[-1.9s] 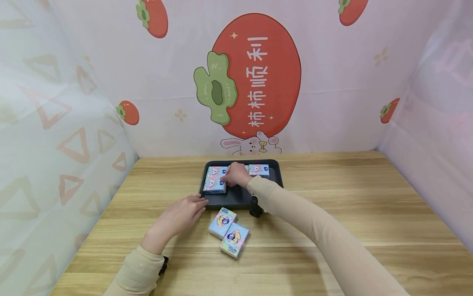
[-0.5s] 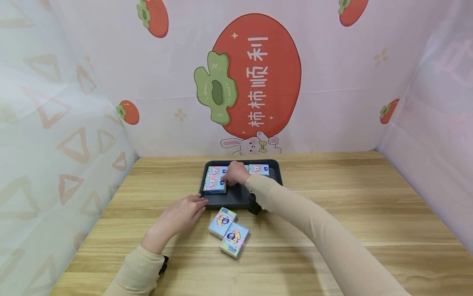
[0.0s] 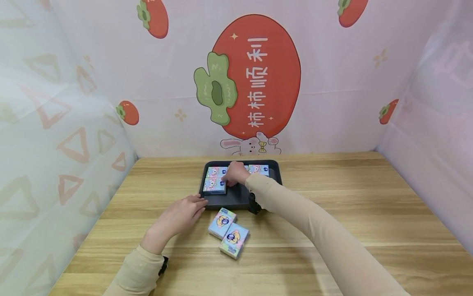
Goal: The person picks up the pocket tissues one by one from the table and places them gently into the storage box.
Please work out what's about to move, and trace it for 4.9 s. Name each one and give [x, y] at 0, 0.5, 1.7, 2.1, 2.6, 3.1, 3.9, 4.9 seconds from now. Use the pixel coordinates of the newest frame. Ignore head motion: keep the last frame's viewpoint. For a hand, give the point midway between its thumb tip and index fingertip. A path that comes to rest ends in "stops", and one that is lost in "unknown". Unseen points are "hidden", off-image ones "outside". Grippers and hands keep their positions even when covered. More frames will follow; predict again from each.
right hand: [220, 180] [221, 181] [228, 180] [229, 184] [227, 194] [227, 209] [229, 224] [231, 234]

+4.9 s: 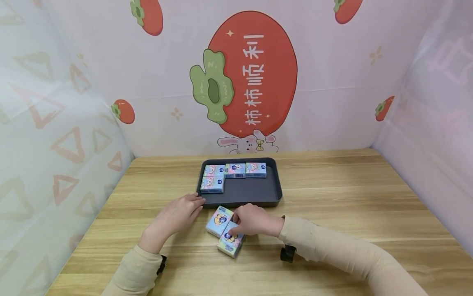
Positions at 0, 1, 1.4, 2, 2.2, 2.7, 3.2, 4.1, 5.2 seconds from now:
blue tissue pack with yellow cartoon: [231, 239] [231, 241] [232, 242] [234, 243] [235, 241] [236, 238] [237, 235] [240, 228] [243, 211]
right hand: [229, 232] [230, 232] [231, 234] [232, 234] [231, 231] [233, 229] [235, 225] [238, 218] [242, 204]

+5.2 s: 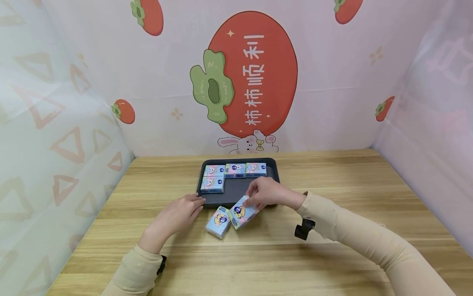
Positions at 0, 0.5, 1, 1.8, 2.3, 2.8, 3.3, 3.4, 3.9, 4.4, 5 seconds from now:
blue tissue pack with yellow cartoon: [243, 211] [243, 203] [242, 196] [240, 187] [239, 184] [239, 183] [239, 182] [239, 181] [237, 181] stops
right hand: [242, 204] [243, 196] [243, 189] [242, 180] [240, 178] stops

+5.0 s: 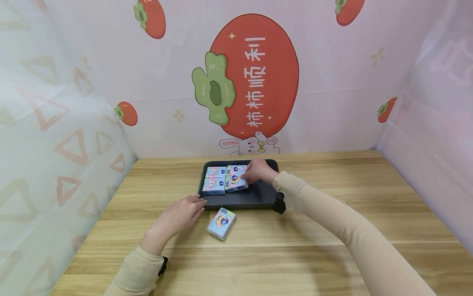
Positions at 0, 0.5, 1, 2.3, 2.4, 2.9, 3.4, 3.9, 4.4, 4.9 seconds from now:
right hand: [239, 178] [240, 178] [240, 179] [243, 178] [243, 179] [243, 179] [243, 179] [240, 176] [237, 183] [232, 192]

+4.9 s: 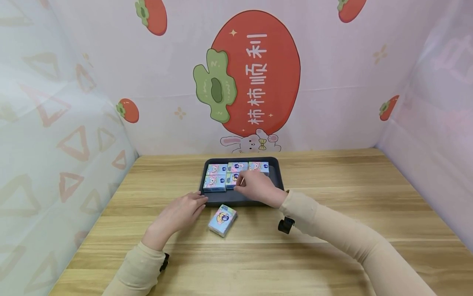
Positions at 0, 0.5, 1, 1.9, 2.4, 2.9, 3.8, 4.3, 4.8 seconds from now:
right hand: [233, 190] [230, 204] [228, 212] [225, 219] [222, 218] [222, 220] [221, 221] [223, 217] [227, 214]

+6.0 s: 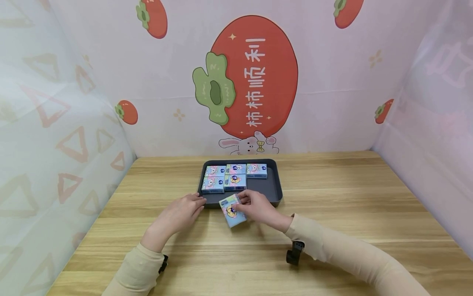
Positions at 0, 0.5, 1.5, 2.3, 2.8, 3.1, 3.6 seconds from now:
blue tissue pack with yellow cartoon: [233, 210] [240, 200] [252, 181] [259, 177] stops
right hand: [232, 204] [238, 193] [251, 178] [259, 174] stops

